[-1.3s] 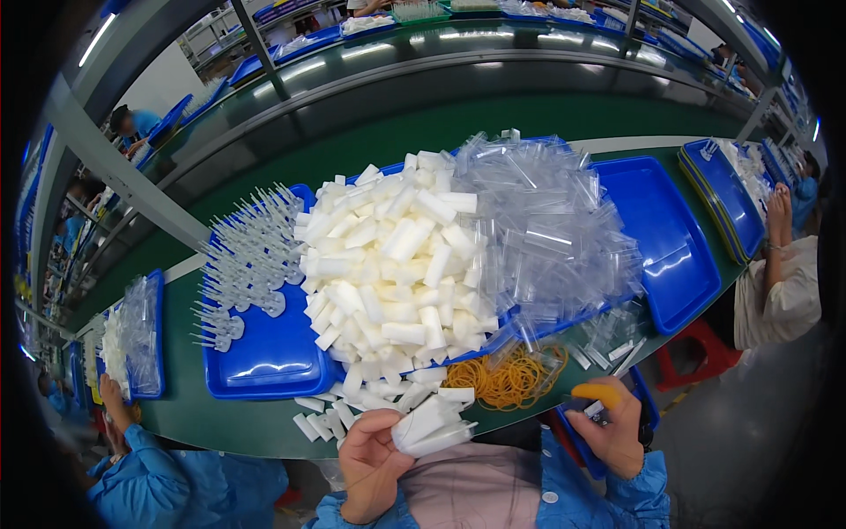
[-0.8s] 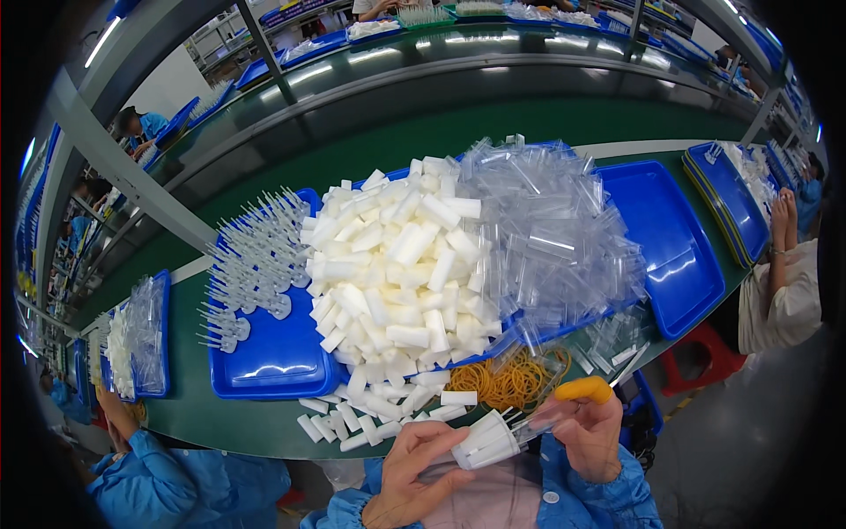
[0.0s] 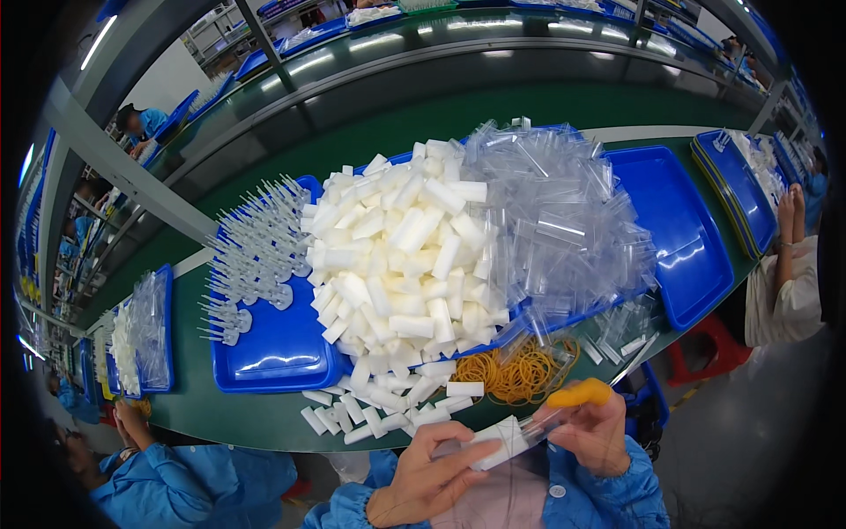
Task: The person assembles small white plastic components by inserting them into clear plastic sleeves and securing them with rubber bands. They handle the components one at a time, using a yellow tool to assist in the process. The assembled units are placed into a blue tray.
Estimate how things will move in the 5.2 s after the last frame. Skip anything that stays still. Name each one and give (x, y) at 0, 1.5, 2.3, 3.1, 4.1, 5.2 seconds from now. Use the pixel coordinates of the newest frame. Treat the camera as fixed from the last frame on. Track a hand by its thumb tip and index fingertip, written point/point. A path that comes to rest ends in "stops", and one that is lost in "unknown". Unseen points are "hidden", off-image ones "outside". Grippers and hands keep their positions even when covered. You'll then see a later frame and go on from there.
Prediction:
white foam and pronged holder assembly: (497, 443) (449, 416) (464, 424) (494, 442) (481, 424) (482, 437)
clear plastic sleeve: hidden (569, 358) (587, 381) (541, 418) (527, 418) (502, 431)
left hand: (483, 474)/(487, 443) (432, 450)/(414, 412) (445, 457)/(432, 417) (475, 472)/(465, 435) (469, 456)/(462, 421) (469, 467)/(457, 428)
right hand: (549, 437)/(554, 402) (577, 381)/(591, 359) (597, 380)/(603, 344) (564, 423)/(565, 385) (551, 422)/(553, 401) (512, 451)/(519, 432)

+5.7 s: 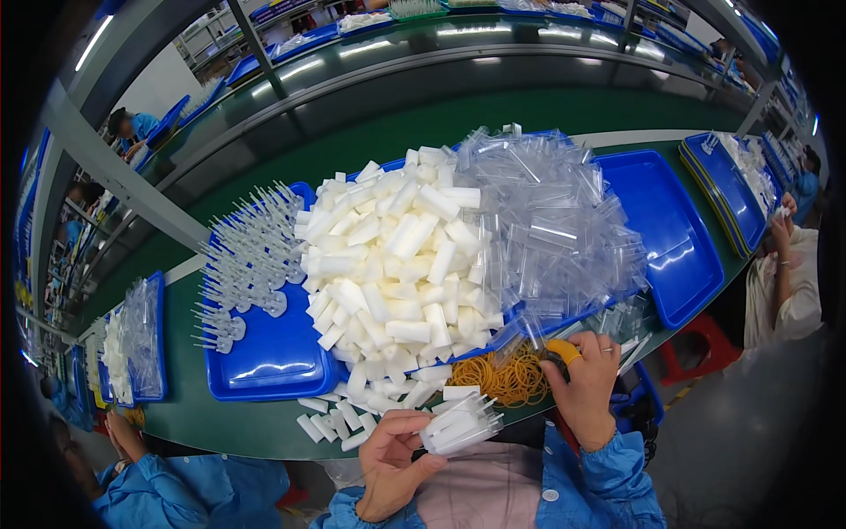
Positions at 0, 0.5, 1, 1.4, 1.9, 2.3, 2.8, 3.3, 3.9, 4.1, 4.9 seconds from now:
white foam and pronged holder assembly: (459, 426) (473, 433) (490, 441) (491, 443) (498, 447) (500, 444) (501, 437) (505, 437) (508, 431) (513, 443) (487, 472)
clear plastic sleeve: (551, 360) (554, 385) (539, 425) (539, 439) (534, 440) (544, 438) (539, 433) (536, 431) hidden hidden hidden
left hand: (444, 460)/(424, 420) (461, 464)/(443, 425) (475, 472)/(462, 439) (476, 474)/(485, 437) (482, 480)/(498, 454) (479, 476)/(498, 453) (480, 472)/(503, 437) (484, 473)/(493, 433) (493, 454)/(509, 409) (502, 466)/(524, 428) (472, 464)/(503, 439)
right hand: (551, 365)/(560, 353) (564, 395)/(567, 381) (542, 444)/(550, 389) (547, 454)/(552, 398) (541, 457)/(543, 402) (542, 456)/(561, 404) (547, 442)/(567, 393) (547, 443)/(554, 390) (515, 473)/(527, 393) (496, 488)/(519, 401) (481, 493)/(468, 448)

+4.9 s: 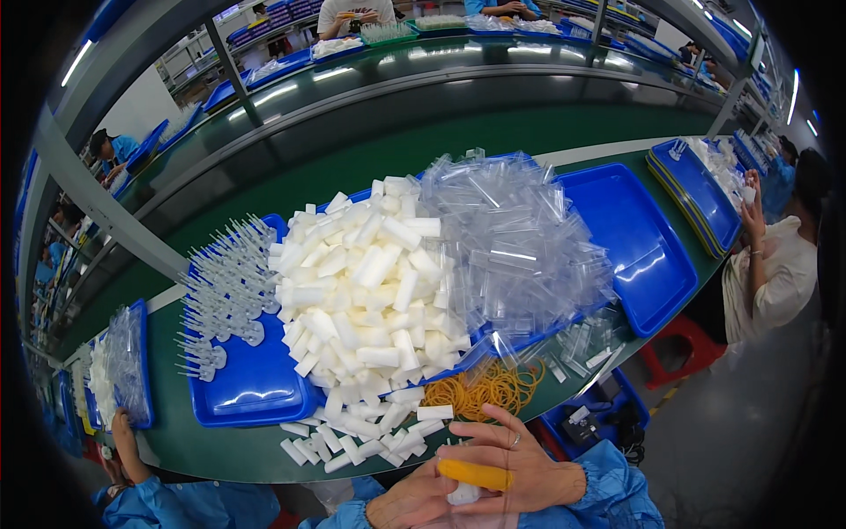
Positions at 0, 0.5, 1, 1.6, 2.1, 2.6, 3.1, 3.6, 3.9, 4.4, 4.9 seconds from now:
white foam and pronged holder assembly: (464, 487) (409, 465) (405, 464) (465, 471) (455, 468) (420, 492) (432, 475) (393, 458) (402, 460) (431, 459) (454, 466)
yellow rubber band: hidden hidden (503, 409) (471, 440) (458, 485) (475, 486) (430, 486) (396, 463) (408, 459) (432, 470) (454, 473)
metal tweezers: (604, 366) (604, 366) (604, 366) (604, 366) (604, 366) (604, 366) (604, 366) (610, 361) (622, 376) (578, 413) (528, 434)
left hand: (448, 479)/(479, 454) (415, 471)/(428, 445) (422, 472)/(422, 444) (489, 484)/(467, 426) (479, 487)/(472, 453) (452, 491)/(433, 441) (475, 486)/(446, 423) (422, 472)/(400, 416) (407, 464)/(402, 415) (435, 471)/(440, 427) (459, 481)/(465, 437)
right hand: (461, 506)/(443, 464) (534, 391)/(540, 382) (513, 413)/(517, 402) (494, 452)/(498, 438) (480, 519)/(459, 505) (513, 492)/(471, 459) (519, 467)/(518, 439) (597, 386)/(599, 377) (619, 392)/(623, 385) (557, 410)/(559, 400) (535, 429)/(520, 426)

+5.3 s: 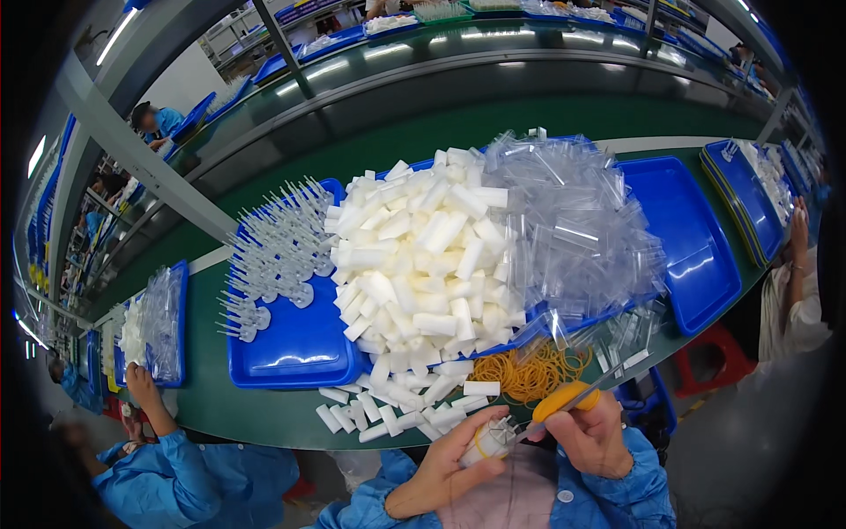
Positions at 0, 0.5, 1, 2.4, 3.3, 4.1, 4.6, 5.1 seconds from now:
white foam and pronged holder assembly: (488, 444) (487, 439) (487, 440) (487, 456) (495, 459) (504, 454) stops
yellow rubber band: (482, 450) (484, 444) (487, 444) (489, 457) (494, 462) (502, 463) (499, 461) (498, 458)
metal tweezers: (563, 409) (566, 398) (567, 393) (557, 395) (621, 405) (650, 369) (633, 366) (636, 359)
left hand: (505, 463)/(501, 408) (492, 449)/(504, 412) (476, 436)/(510, 417) (473, 439)/(516, 437) (479, 434)/(519, 438) (493, 443)/(527, 437) (488, 439)/(524, 435) (487, 435)/(521, 433)
right hand: (547, 419)/(536, 412) (562, 402)/(549, 398) (540, 412)/(533, 404) (532, 418)/(523, 413) (581, 423)/(574, 413) (643, 386)/(642, 370) (642, 386)/(640, 369) (642, 373)/(636, 359)

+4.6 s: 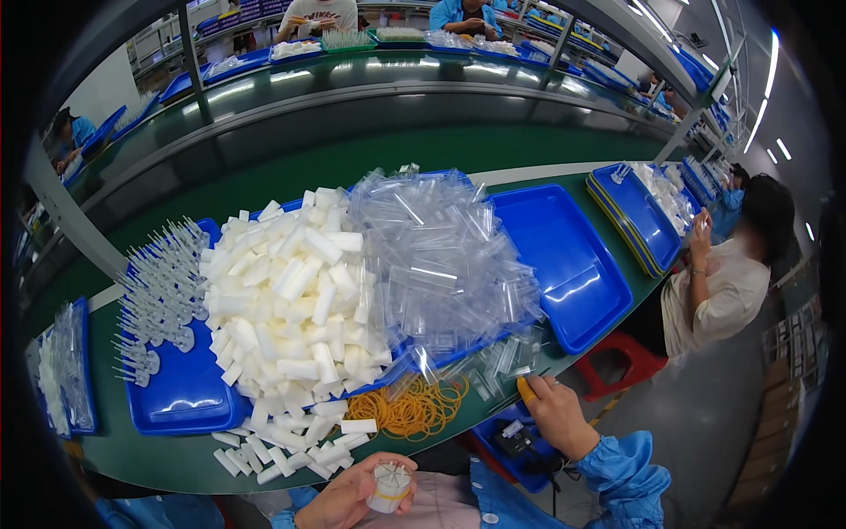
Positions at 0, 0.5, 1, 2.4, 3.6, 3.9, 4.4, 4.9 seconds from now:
white foam and pronged holder assembly: (389, 487) (387, 484) (384, 475) (458, 464) (407, 455) (415, 458) (408, 457) (404, 459)
yellow rubber band: (389, 495) (387, 492) (384, 479) (467, 458) (406, 453) (414, 456) (407, 454) (402, 454)
left hand: (369, 476)/(411, 468) (367, 472)/(408, 466) (355, 460)/(403, 441) outside (393, 492)/(366, 411) (392, 460)/(408, 424) (395, 458)/(422, 430) (379, 453)/(422, 441)
right hand: (533, 406)/(528, 390) (530, 394)/(521, 381) (532, 394)/(523, 380) (478, 481)/(451, 432) (413, 497)/(421, 433) (420, 494)/(426, 432) (422, 492)/(424, 432) (427, 505)/(419, 436)

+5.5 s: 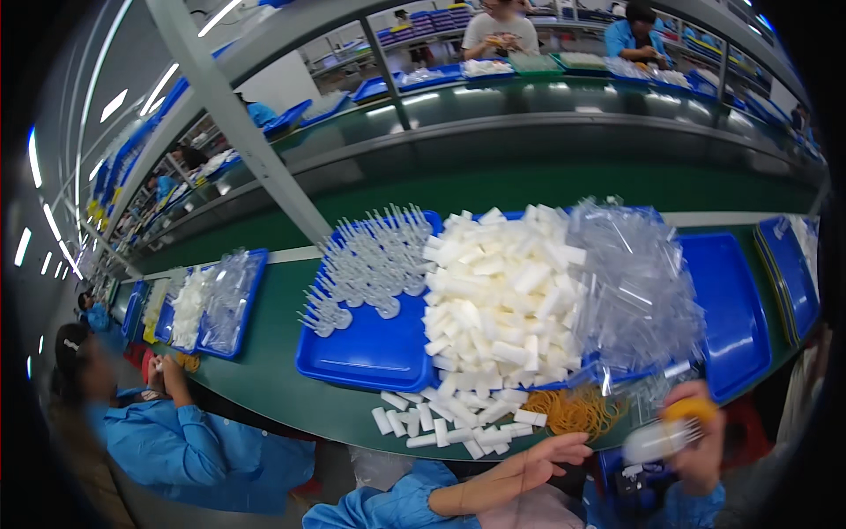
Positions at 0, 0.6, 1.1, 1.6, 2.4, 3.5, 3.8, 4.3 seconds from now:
white foam and pronged holder assembly: (658, 440) (724, 235) (729, 250) stops
white pronged plastic holder: hidden (385, 307) (373, 309) (346, 363) (351, 426) (505, 486) (515, 485) (501, 478)
white foam piece: hidden hidden hidden hidden hidden (568, 444) (571, 441) (523, 479)
left hand: (548, 467)/(572, 438) (382, 335)/(379, 322) (372, 327)/(367, 319) (335, 372)/(334, 357) (352, 441)/(345, 428) (482, 504)/(491, 487) (492, 501)/(503, 488) (491, 495)/(492, 481)
right hand: (665, 455)/(666, 410) (725, 229)/(735, 225) (729, 243)/(742, 239) (717, 203)/(717, 179) (430, 256)/(429, 253) (585, 435)/(581, 421) (585, 434)/(584, 415) (537, 475)/(542, 457)

